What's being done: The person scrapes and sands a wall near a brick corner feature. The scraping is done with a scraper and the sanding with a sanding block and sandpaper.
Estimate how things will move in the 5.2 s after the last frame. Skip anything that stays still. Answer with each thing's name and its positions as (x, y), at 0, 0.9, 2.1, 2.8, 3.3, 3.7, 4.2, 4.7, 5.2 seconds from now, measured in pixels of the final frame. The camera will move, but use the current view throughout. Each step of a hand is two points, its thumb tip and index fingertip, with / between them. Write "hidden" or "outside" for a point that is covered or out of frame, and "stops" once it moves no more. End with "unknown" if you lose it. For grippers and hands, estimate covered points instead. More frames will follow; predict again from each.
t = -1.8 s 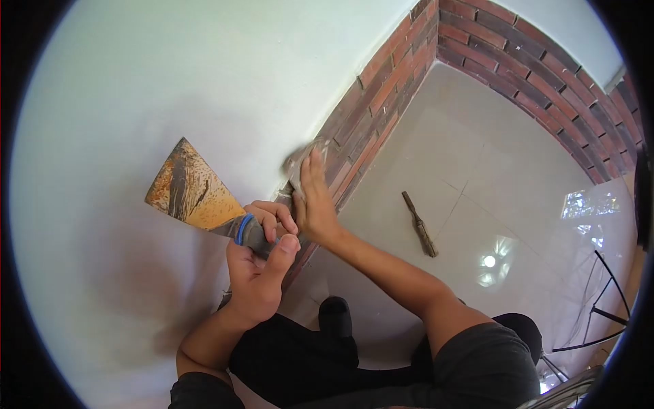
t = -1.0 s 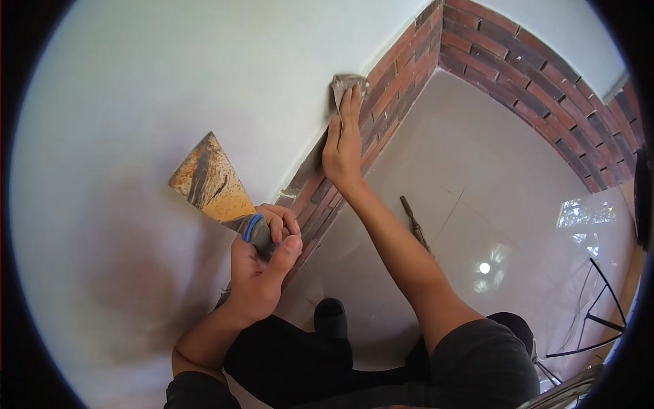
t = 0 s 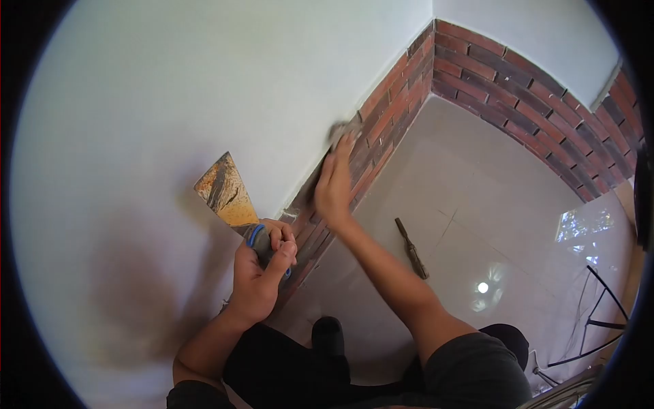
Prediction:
rusty scraper with grey and blue handle: (243, 217) (243, 227) (219, 237) (250, 216) (249, 224) (227, 234) (214, 230) (217, 223) (230, 218)
worn brown sandpaper pad: (343, 133) (358, 116) (327, 157) (301, 193) (318, 170) (364, 121) (324, 149) (294, 193) (288, 195)
left hand: (292, 247)/(280, 251) (298, 260)/(283, 259) (274, 266)/(266, 263) (296, 252)/(286, 253) (295, 259)/(285, 259) (278, 263)/(274, 264) (264, 258)/(261, 255) (264, 250)/(260, 248) (279, 247)/(271, 247)
right hand: (330, 157)/(346, 135) (343, 138)/(356, 121) (316, 182)/(329, 155) (294, 220)/(300, 189) (310, 195)/(320, 165) (353, 138)/(364, 118) (305, 178)/(325, 148) (284, 220)/(295, 188) (286, 223)/(287, 193)

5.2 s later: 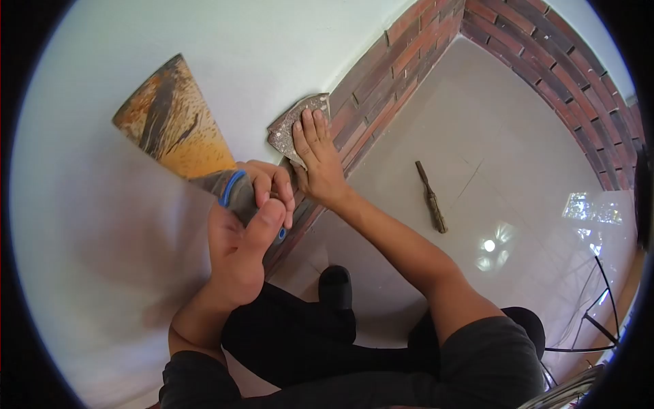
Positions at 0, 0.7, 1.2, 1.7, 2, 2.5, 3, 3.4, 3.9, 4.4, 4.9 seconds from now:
rusty scraper with grey and blue handle: (207, 162) (233, 143) (227, 163) (226, 175) (225, 162) (183, 188) (186, 188) (195, 178) (202, 158) (246, 134) (246, 135)
worn brown sandpaper pad: (295, 128) (300, 110) (380, 46) (387, 65) (312, 160) (308, 127) (297, 122) (369, 47) (352, 64) (374, 118) (391, 169)
left hand: (280, 201)/(268, 201) (292, 182)/(291, 185) (285, 199)/(281, 203) (296, 215)/(286, 219) (299, 204)/(294, 207) (203, 217)/(248, 223) (212, 229)/(255, 218) (222, 207)/(255, 208) (226, 184)/(256, 196) (269, 157)/(313, 132) (289, 139)/(319, 80)
right hand: (293, 162)/(294, 125) (294, 145)/(304, 102) (363, 72)/(380, 49) (378, 78)/(391, 65) (308, 188)/(320, 157) (303, 159)/(315, 122) (296, 154)/(302, 118) (368, 74)/(376, 50) (347, 91)/(357, 68) (363, 96)/(382, 78) (355, 110)/(326, 103)

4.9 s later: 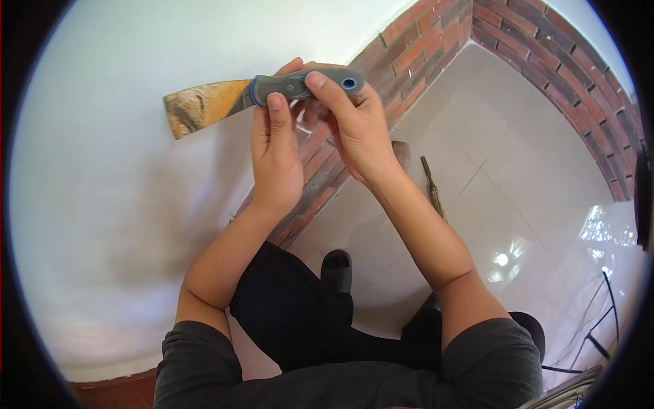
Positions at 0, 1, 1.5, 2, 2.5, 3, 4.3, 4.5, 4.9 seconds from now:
rusty scraper with grey and blue handle: (250, 93) (300, 106) (305, 112) (305, 112) (305, 111) (308, 118) (300, 119) (303, 110) (309, 129)
left hand: (271, 93)/(300, 65) (223, 114)/(242, 110) (224, 121)/(243, 115) (242, 114)/(260, 109) (246, 112)/(264, 107) (235, 113)/(254, 105) (225, 121)/(250, 112) (234, 117)/(252, 108) (236, 118)/(256, 110)
right hand: (311, 78)/(301, 78) (322, 39)/(320, 71) (321, 55)/(319, 88) (317, 61)/(314, 95) (332, 53)/(323, 90) (326, 65)/(318, 98) (313, 65)/(311, 101) (334, 43)/(319, 71) (316, 71)/(314, 103)

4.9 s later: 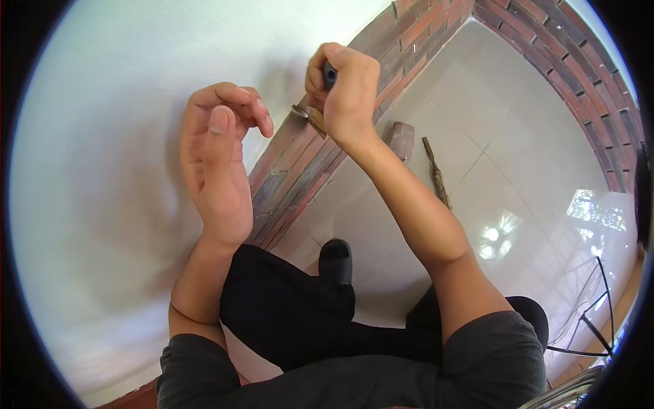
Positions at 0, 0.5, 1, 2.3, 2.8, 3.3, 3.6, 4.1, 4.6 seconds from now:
rusty scraper with grey and blue handle: (320, 119) (344, 100) (350, 99) (367, 93) (346, 93) (322, 107) (313, 122) (309, 115) (310, 125)
left hand: (218, 111)/(248, 95) (199, 128)/(236, 107) (193, 126)/(233, 107) (235, 108)/(279, 92) (233, 103)/(264, 88) (221, 113)/(250, 93) (206, 120)/(250, 98) (207, 119)/(264, 92) (216, 109)/(257, 91)
right hand: (331, 39)/(326, 82) (403, 34)/(382, 63) (408, 41)/(386, 67) (426, 39)/(402, 63) (391, 6)/(362, 53) (336, 31)/(329, 76) (335, 78)/(330, 114) (344, 62)/(331, 103) (319, 81)/(322, 116)

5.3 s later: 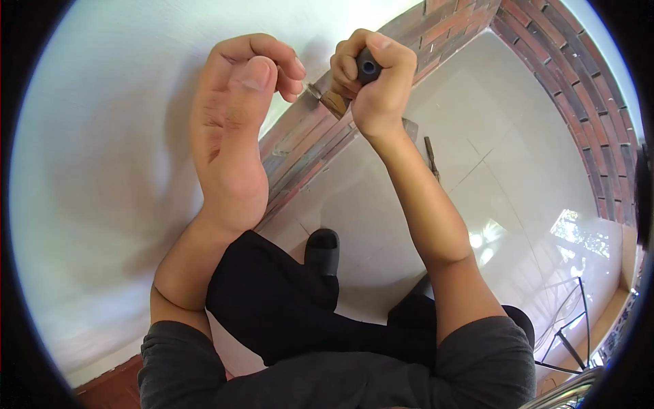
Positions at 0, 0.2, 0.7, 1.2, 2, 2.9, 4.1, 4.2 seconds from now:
rusty scraper with grey and blue handle: (341, 99) (342, 91) (340, 100) (334, 99) (342, 92) (352, 90) (377, 84) (377, 83)
left hand: (242, 66)/(287, 56) (242, 75)/(288, 63) (243, 65)/(284, 57) (245, 74)/(291, 64) (258, 62)/(289, 54) (261, 72)/(302, 62) (390, 338)/(344, 254) (369, 329)/(318, 263)
right hand: (367, 36)/(356, 79) (385, 28)/(366, 73) (367, 39)/(355, 83) (361, 51)/(344, 90) (357, 17)/(352, 62) (398, 18)/(377, 63) (449, 36)/(424, 51) (447, 37)/(423, 52)

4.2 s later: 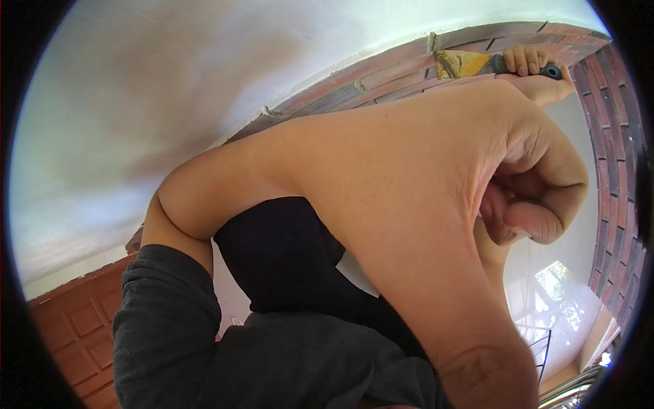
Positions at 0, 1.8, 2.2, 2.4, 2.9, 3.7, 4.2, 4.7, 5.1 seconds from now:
rusty scraper with grey and blue handle: (488, 64) (566, 99) (525, 183) (510, 161) (473, 139) (482, 97) (469, 97) (477, 97) (474, 100)
left hand: (524, 300)/(485, 213) (524, 47)/(505, 66) (480, 49)/(469, 65) (496, 60)/(485, 72) (526, 90)/(492, 79) (510, 79)/(474, 71) (505, 77)/(470, 72) (507, 81)/(473, 74) (508, 74)/(474, 71)
right hand: (564, 65)/(541, 63) (579, 80)/(578, 80) (552, 180)/(539, 185) (540, 161)/(525, 161) (480, 144)/(483, 138) (489, 106)/(495, 106) (479, 103)/(486, 105) (481, 103)/(488, 104) (479, 106)/(484, 110)

